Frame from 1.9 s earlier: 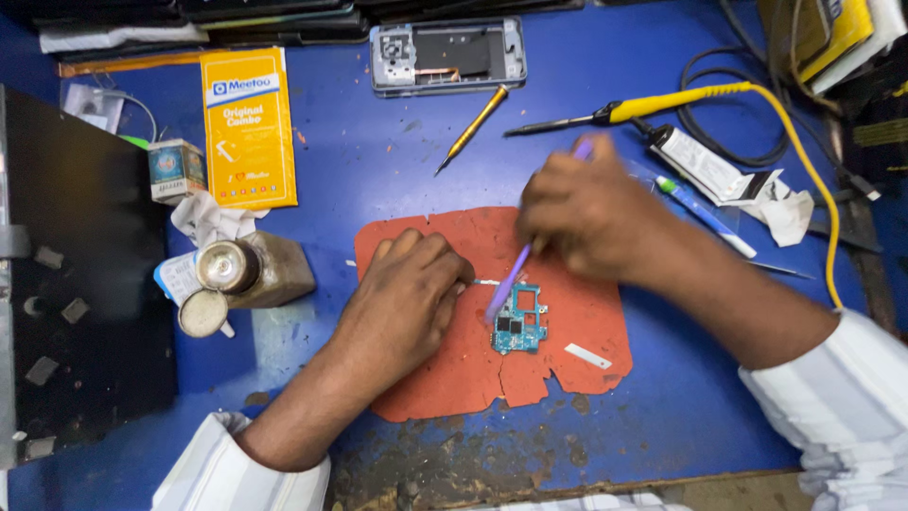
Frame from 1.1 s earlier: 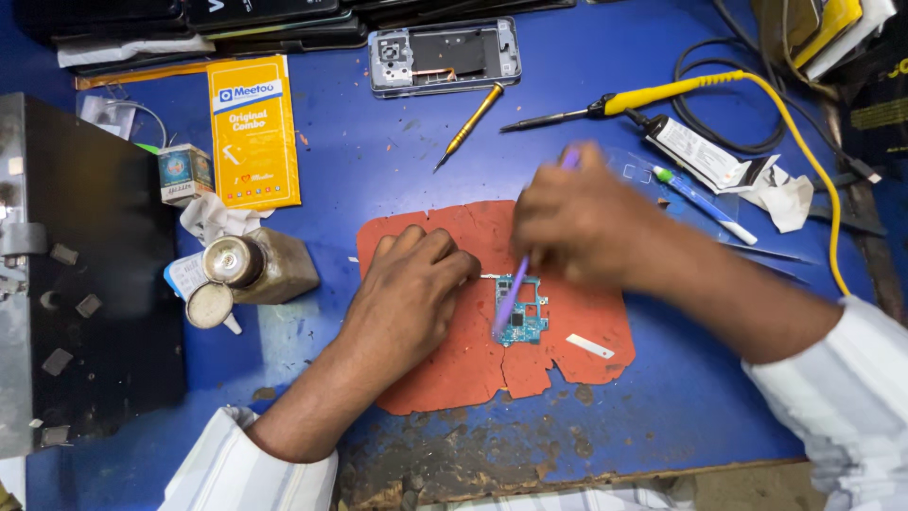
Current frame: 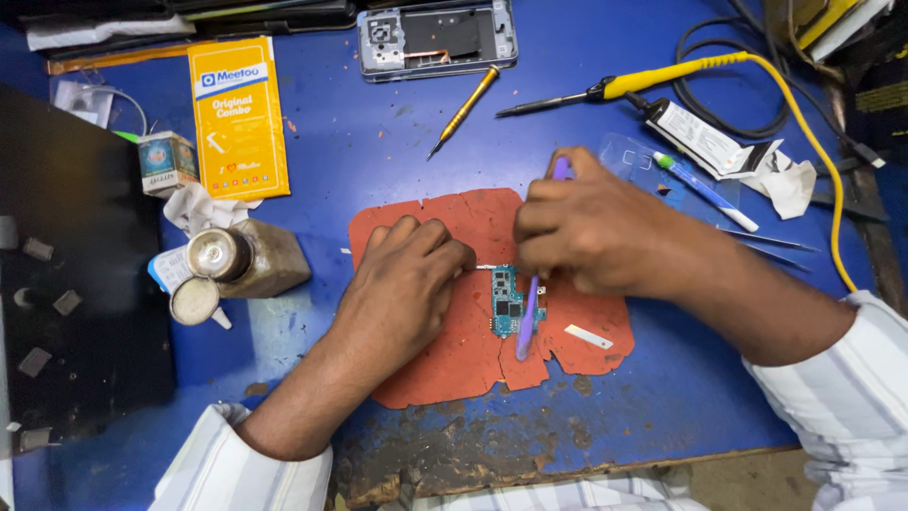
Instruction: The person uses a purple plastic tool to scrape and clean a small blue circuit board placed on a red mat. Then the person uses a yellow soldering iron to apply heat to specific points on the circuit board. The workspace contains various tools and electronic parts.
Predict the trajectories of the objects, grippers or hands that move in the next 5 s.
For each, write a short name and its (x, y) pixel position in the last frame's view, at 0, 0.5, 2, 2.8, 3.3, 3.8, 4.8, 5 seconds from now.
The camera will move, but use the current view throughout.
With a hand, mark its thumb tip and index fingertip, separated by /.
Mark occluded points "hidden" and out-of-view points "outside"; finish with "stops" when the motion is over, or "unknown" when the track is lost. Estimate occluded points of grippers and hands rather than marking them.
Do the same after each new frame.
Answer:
purple toothbrush: (541, 261) (546, 254) (543, 202) (538, 193) (531, 198) (518, 228) (535, 194) (515, 242)
right hand: (578, 263)/(551, 261) (583, 264)/(561, 259) (543, 208)/(530, 215) (542, 202)/(533, 209) (544, 215)/(523, 219) (535, 225)/(524, 226) (535, 206)/(522, 214) (536, 240)/(525, 239)

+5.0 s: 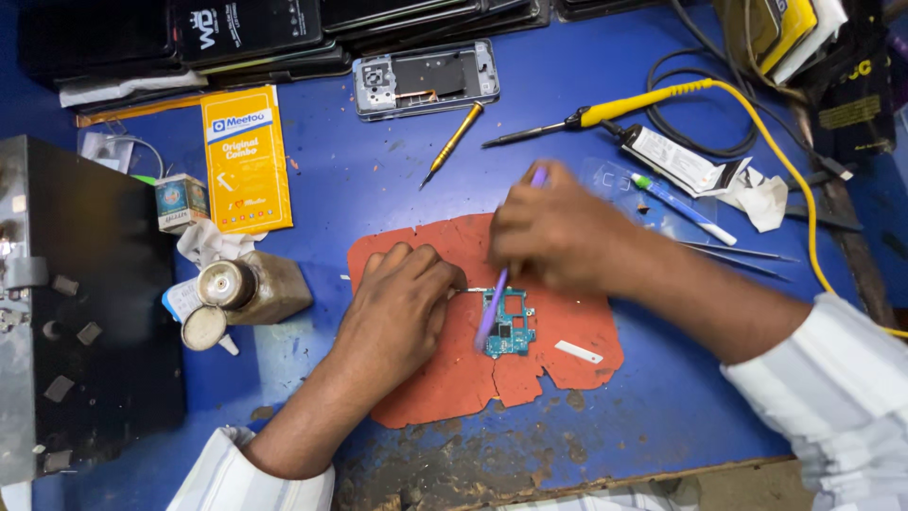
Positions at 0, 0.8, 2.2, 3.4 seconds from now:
purple toothbrush: (508, 263) (519, 252) (541, 260) (520, 260)
right hand: (528, 259)/(517, 260) (532, 257)/(519, 257) (563, 275)/(535, 276) (547, 262)/(519, 262)

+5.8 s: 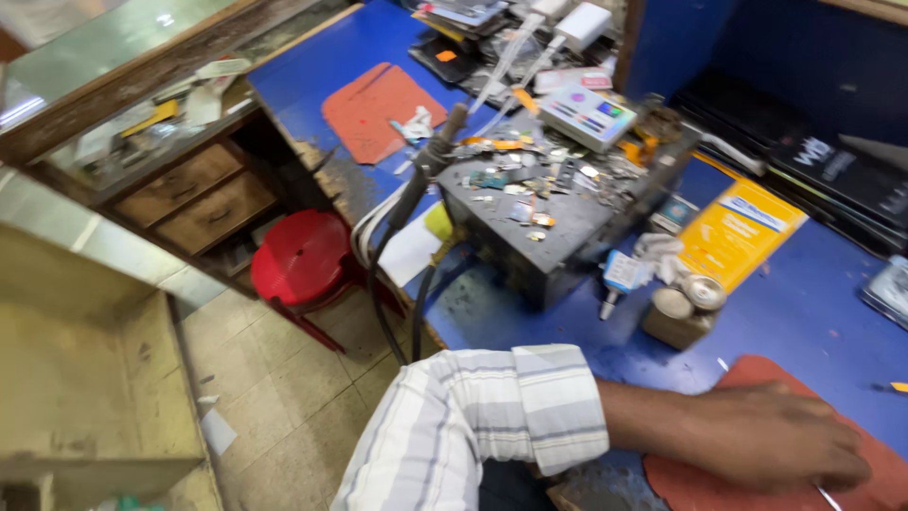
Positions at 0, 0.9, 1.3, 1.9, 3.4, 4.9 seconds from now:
purple toothbrush: hidden outside outside (810, 348) outside outside
left hand: (814, 490)/(826, 482) (764, 475)/(793, 485) (751, 469)/(781, 478) (775, 485)/(799, 486) (769, 482)/(785, 484) (750, 463)/(776, 471)
right hand: outside/(819, 489) outside outside (860, 381)/(849, 357) outside outside

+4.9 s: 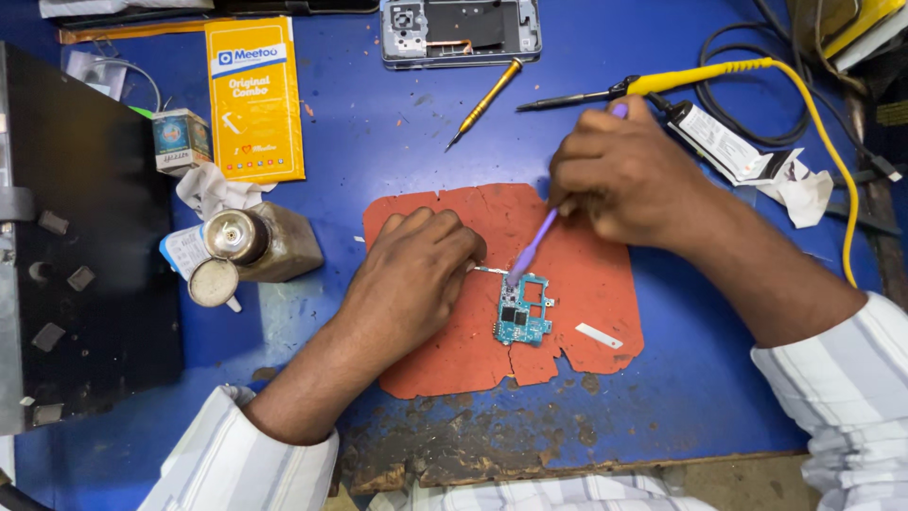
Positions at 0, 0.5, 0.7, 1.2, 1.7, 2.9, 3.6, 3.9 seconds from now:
purple toothbrush: (559, 202) (545, 254) (549, 253) (567, 245) (574, 231) (569, 247) (537, 267) (534, 255)
right hand: (564, 216)/(561, 220) (573, 250)/(562, 254) (571, 251)/(560, 254) (591, 264)/(578, 258) (584, 248)/(568, 248) (585, 257)/(567, 253) (560, 258)/(541, 260) (549, 256)/(535, 255)

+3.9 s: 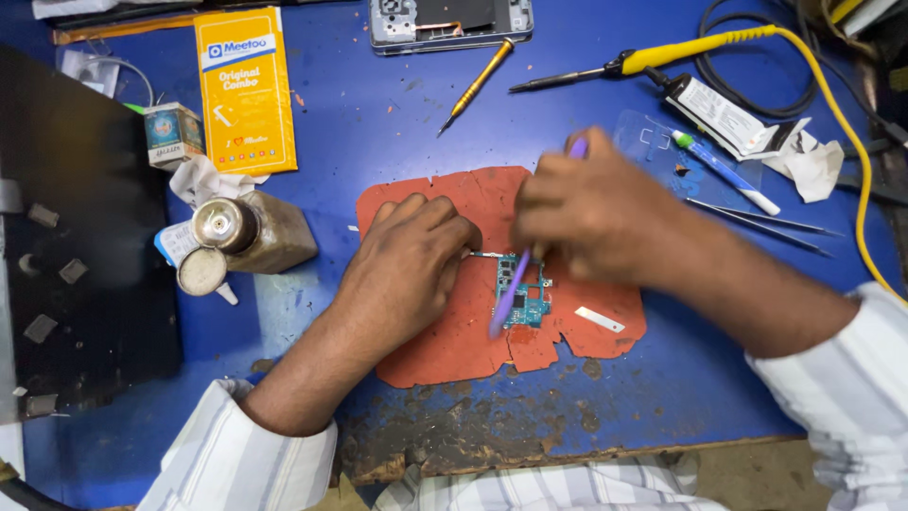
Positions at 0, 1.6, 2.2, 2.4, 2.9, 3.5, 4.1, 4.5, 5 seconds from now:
purple toothbrush: (533, 241) (581, 185) (581, 166) (602, 195) (573, 226) (571, 229) (587, 224) (585, 240) (571, 251)
small blue circuit board: (521, 292) (547, 252) (544, 231) (539, 262) (528, 277) (527, 279) (528, 279) (510, 284) (521, 275)
left hand: (450, 260)/(469, 249) (498, 221)/(509, 210) (496, 216)/(492, 205) (470, 243)/(474, 233) (462, 256)/(461, 248) (457, 255)/(455, 252) (457, 255)/(457, 250) (459, 256)/(458, 251) (470, 256)/(463, 251)
right hand: (549, 242)/(534, 241) (541, 194)/(529, 180) (570, 182)/(560, 169) (621, 208)/(610, 191) (612, 236)/(598, 216) (608, 242)/(596, 222) (607, 244)/(585, 219) (626, 253)/(609, 230) (608, 263)/(602, 246)

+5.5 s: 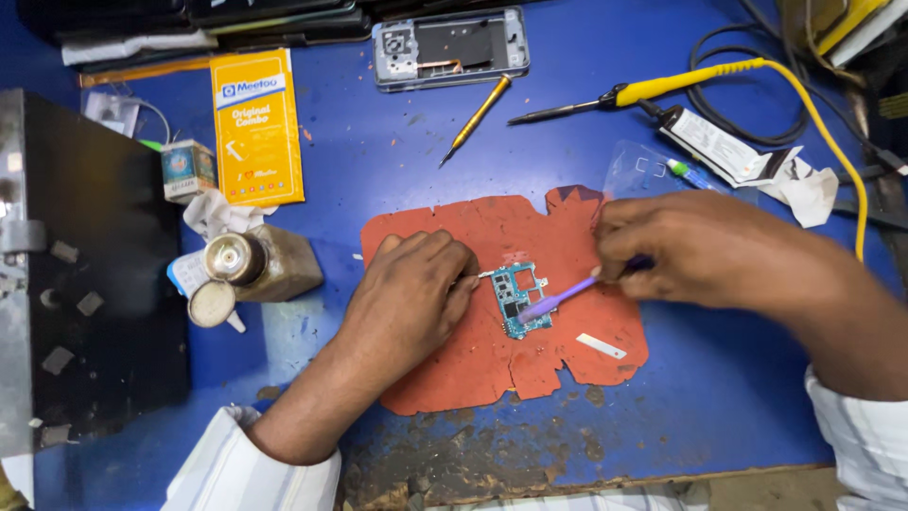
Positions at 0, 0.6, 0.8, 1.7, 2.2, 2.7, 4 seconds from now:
purple toothbrush: (590, 284) (603, 282) (581, 300) (575, 265) (550, 269) (554, 259) (611, 193)
left hand: (472, 283)/(464, 277) (473, 284)/(464, 278) (471, 283)/(464, 278) (471, 282)/(466, 277) (456, 283)/(463, 265) (455, 282)/(451, 252) (452, 281)/(453, 271)
right hand: (608, 308)/(598, 289) (615, 312)/(592, 293) (611, 314)/(591, 297) (598, 287)/(587, 268) (590, 282)/(577, 263) (588, 275)/(579, 256) (624, 199)/(615, 182)

